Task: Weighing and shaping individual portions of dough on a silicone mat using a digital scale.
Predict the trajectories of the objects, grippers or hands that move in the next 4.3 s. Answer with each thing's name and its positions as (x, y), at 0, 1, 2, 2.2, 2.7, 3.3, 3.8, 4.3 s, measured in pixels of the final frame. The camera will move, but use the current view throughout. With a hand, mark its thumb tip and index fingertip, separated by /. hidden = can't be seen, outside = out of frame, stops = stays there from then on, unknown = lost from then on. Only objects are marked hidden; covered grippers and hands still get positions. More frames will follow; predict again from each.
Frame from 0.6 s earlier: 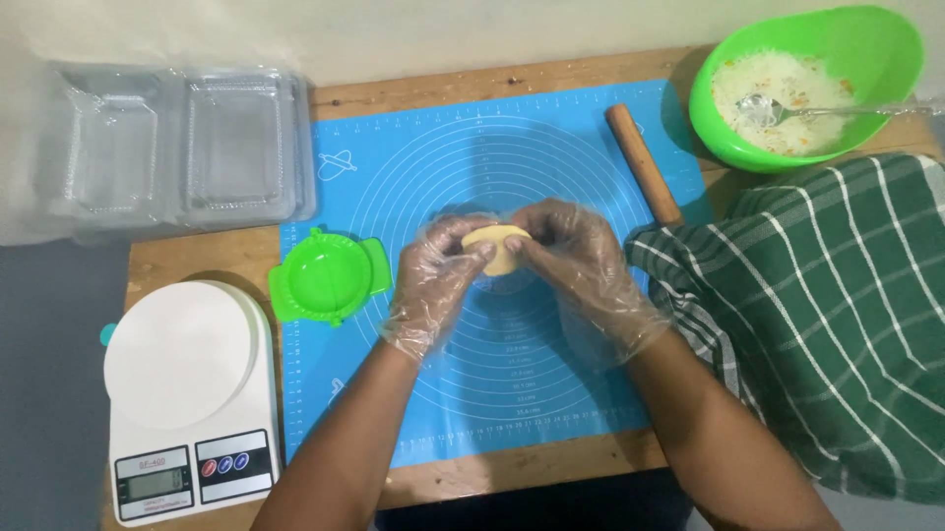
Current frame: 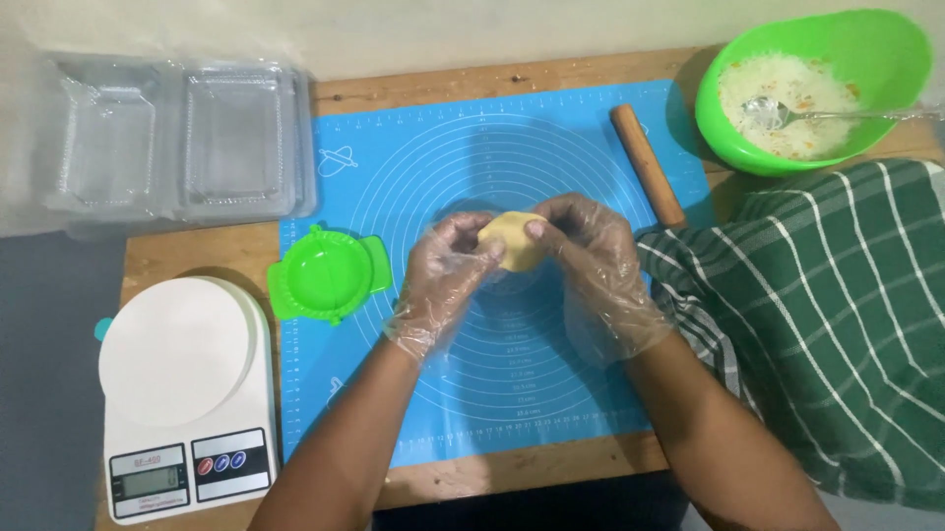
right hand: (517, 227)/(522, 224) (500, 246)/(503, 232) (515, 234)/(519, 228) (504, 237)/(508, 221) (517, 231)/(517, 232) (512, 229)/(518, 220) (508, 234)/(511, 230) (504, 239)/(510, 235)

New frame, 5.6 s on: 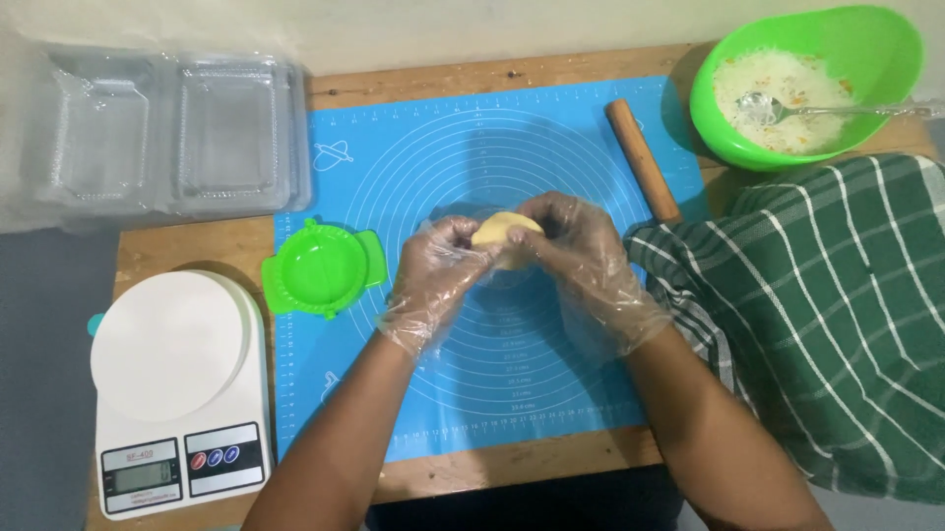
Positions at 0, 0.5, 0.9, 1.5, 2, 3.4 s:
left hand: (510, 245)/(489, 226) (506, 243)/(485, 213) (501, 234)/(480, 207) (506, 247)/(479, 222) (502, 242)/(480, 219) (487, 239)/(475, 221)

